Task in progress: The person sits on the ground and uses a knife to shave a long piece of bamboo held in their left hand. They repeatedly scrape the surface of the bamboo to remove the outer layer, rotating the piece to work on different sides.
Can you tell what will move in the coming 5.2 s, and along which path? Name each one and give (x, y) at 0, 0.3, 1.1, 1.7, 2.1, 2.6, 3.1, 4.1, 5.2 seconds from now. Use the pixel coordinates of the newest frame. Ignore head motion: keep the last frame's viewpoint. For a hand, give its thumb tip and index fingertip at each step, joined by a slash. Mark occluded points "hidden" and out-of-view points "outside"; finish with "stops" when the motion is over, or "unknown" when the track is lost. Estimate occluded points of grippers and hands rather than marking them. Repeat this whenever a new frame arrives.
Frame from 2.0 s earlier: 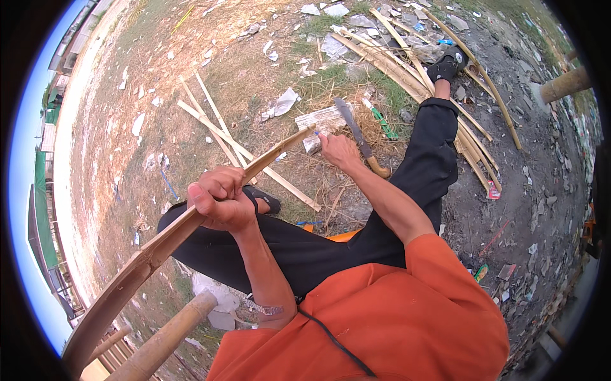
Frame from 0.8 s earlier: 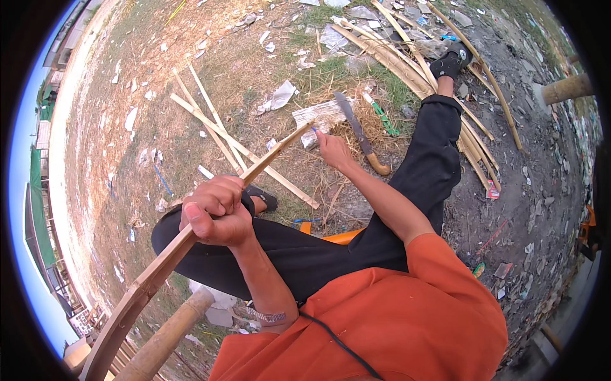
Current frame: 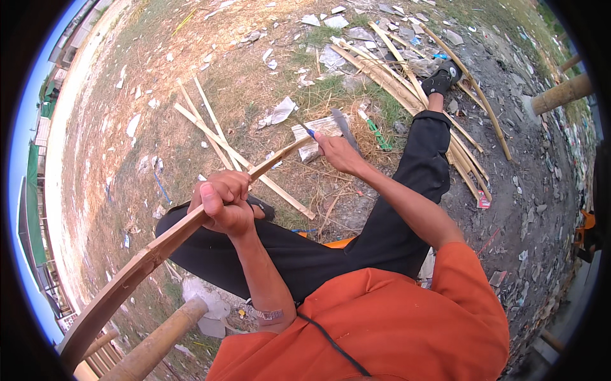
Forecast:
long split bamboo strip: (189, 224) (189, 225) (192, 224) (189, 226) (185, 216) (167, 176) (170, 173) (175, 180) (173, 187)
small blue-handled knife: (311, 133) (301, 156) (309, 148) (342, 137) (389, 142) stops
machete with wooden handle: (347, 133) (347, 133) (347, 133) (347, 133) (351, 141) (342, 135) (309, 130) (325, 156) (326, 158)
left hand: (205, 185)/(224, 200) (204, 188)/(225, 201) (208, 189)/(228, 202) (200, 194)/(221, 205) (191, 180)/(215, 196) (176, 135)/(199, 159) (176, 133)/(200, 155) (183, 140)/(203, 162) (178, 150)/(194, 169)
right hand: (318, 136)/(326, 152) (306, 158)/(316, 172) (319, 150)/(324, 161) (344, 142)/(351, 149) (367, 174)/(375, 164) (350, 157)/(358, 162) (343, 153)/(347, 170) (347, 164)/(348, 182) (349, 166)/(359, 184)

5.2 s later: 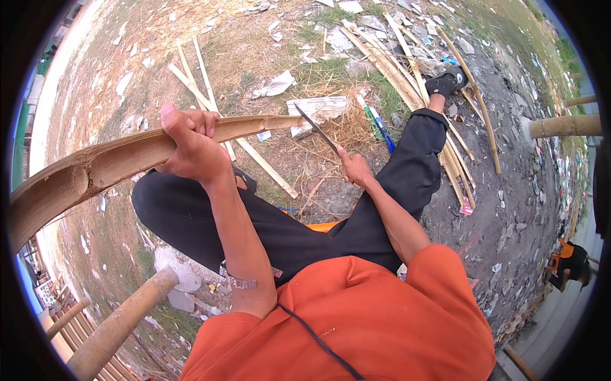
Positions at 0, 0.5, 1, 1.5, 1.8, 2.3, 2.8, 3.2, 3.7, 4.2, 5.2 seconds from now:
long split bamboo strip: (158, 147) (174, 150) (188, 136) (185, 144) (176, 144) (172, 136) (174, 146) (186, 150) (180, 153) (182, 150) (177, 121)
machete with wooden handle: (325, 136) (334, 120) (323, 128) (321, 125) (321, 111) (321, 119) (326, 102) (322, 123) (322, 130) (328, 132) (339, 111)
left hand: (169, 105)/(184, 128) (195, 109)/(207, 135) (217, 113)/(224, 132) (213, 110)/(220, 129) (200, 112)/(208, 137) (196, 105)/(204, 126) (201, 125)/(209, 139) (216, 139)/(218, 145) (209, 142)/(206, 144) (211, 145)/(206, 149) (152, 123)/(192, 96)
right hand: (340, 149)/(347, 169) (349, 141)/(351, 161) (336, 147)/(341, 166) (333, 142)/(336, 163) (335, 140)/(334, 160) (331, 141)/(337, 159) (339, 133)/(337, 152) (337, 144)/(344, 162) (334, 148)/(347, 161) (341, 154)/(348, 170) (347, 137)/(347, 157)

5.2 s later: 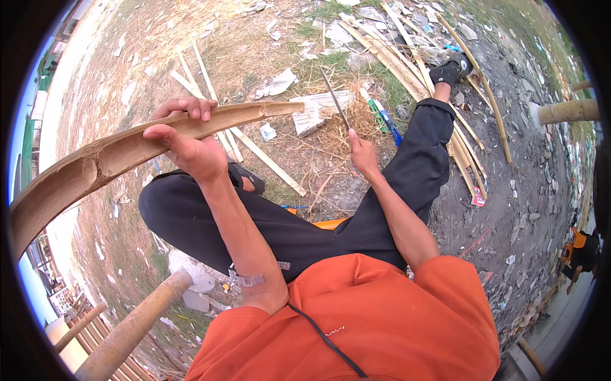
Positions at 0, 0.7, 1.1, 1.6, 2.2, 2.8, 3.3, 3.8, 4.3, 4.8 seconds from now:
long split bamboo strip: (172, 131) (178, 121) (174, 126) (181, 127) (182, 125) (185, 114) (209, 99) (188, 121) (176, 123) (173, 127)
small blue-handled knife: (390, 125) (390, 125) (390, 125) (390, 125) (390, 125) (386, 113) (385, 108) (363, 126) (301, 132) (301, 132)
machete with wooden handle: (339, 108) (321, 114) (324, 124) (321, 110) (324, 124) (336, 143) stops
left hand: (147, 136)/(185, 106) (165, 122)/(198, 115) (173, 117)/(209, 108) (178, 134)/(217, 120) (175, 135)/(219, 120) (150, 127)/(195, 96) (159, 102)/(207, 81) (139, 131)/(184, 105) (147, 129)/(189, 103) (147, 133)/(190, 110)
right hand: (351, 133)/(353, 153) (337, 137)/(343, 160) (337, 141)/(343, 159) (336, 131)/(341, 155) (333, 139)/(340, 157) (386, 130)/(392, 120) (385, 118)/(393, 109) (370, 141)/(374, 131) (300, 142)/(308, 144) (303, 139)/(310, 144)

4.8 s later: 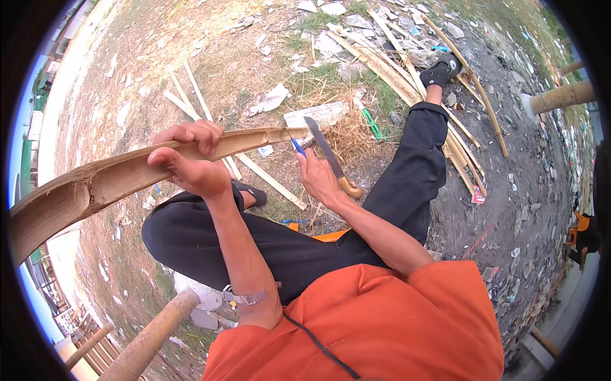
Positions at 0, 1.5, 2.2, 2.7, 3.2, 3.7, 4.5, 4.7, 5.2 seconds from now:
long split bamboo strip: (172, 153) (179, 171) (187, 159) (159, 172) (178, 162) (197, 162) (187, 175) (187, 170) (182, 167)
small blue-handled knife: (298, 147) (322, 155) (334, 153) (362, 134) (306, 137) (323, 142) (302, 139) (308, 147) (325, 132)
machete with wooden handle: (331, 158) (331, 158) (327, 147) (355, 124) (367, 133) stops
left hand: (147, 161)/(187, 135) (189, 162)/(224, 133) (157, 170)/(198, 141) (160, 171)/(199, 142) (155, 175)/(201, 145) (156, 186)/(206, 149) (169, 200)/(229, 164) (168, 194)/(229, 163) (170, 191)/(228, 155)
right hand: (301, 153)/(308, 157) (321, 151)/(326, 162) (326, 167)/(342, 157) (363, 145)/(363, 143) (307, 141)/(311, 156) (325, 147)/(328, 157) (308, 143)/(321, 175) (310, 157)/(323, 182) (326, 143)/(328, 158)

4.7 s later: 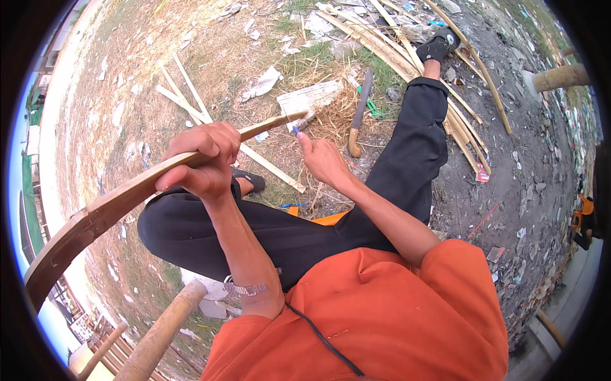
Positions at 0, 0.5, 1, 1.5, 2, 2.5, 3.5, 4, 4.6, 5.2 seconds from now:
long split bamboo strip: (167, 169) (162, 166) (177, 158) (179, 158) (153, 161) (87, 122) (62, 127) (91, 193) (135, 245) (157, 204)
small blue-handled knife: (296, 131) (312, 115) (304, 126) (303, 123) (314, 108) (283, 74) (323, 85) (369, 101) (293, 147) (278, 157)
left hand: (150, 195)/(211, 156) (151, 192)/(208, 148) (156, 190)/(217, 145) (147, 196)/(207, 152) (135, 180)/(187, 135) unknown
right hand: (303, 141)/(319, 166) (318, 126)/(322, 141) (309, 128)/(314, 143) (309, 128)/(312, 141) (302, 114)/(313, 121) (272, 96)/(283, 75) (303, 100)/(314, 79) (352, 107)/(355, 100) (300, 163)/(299, 167) (285, 166)/(292, 175)

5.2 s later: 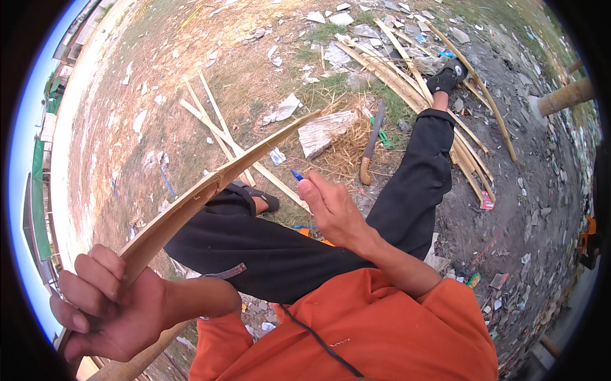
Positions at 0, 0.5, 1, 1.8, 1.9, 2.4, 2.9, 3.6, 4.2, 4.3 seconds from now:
long split bamboo strip: (196, 200) (215, 203) (206, 202) (207, 212) (186, 230) (156, 266) (162, 264) (157, 252) (141, 269) (140, 270)
small blue-handled knife: (297, 175) (282, 175) (272, 172) (294, 156) (294, 159) (304, 142) (296, 147) (309, 139) (301, 136) (299, 136)
right hand: (303, 183)/(308, 193) (286, 183)/(297, 191) (279, 180)/(293, 186) (295, 173)/(304, 185) (297, 169)/(306, 181) (304, 149)/(310, 160) (301, 155)/(306, 168) (308, 148)/(314, 161) (304, 141)/(309, 151) (304, 141)/(309, 151)

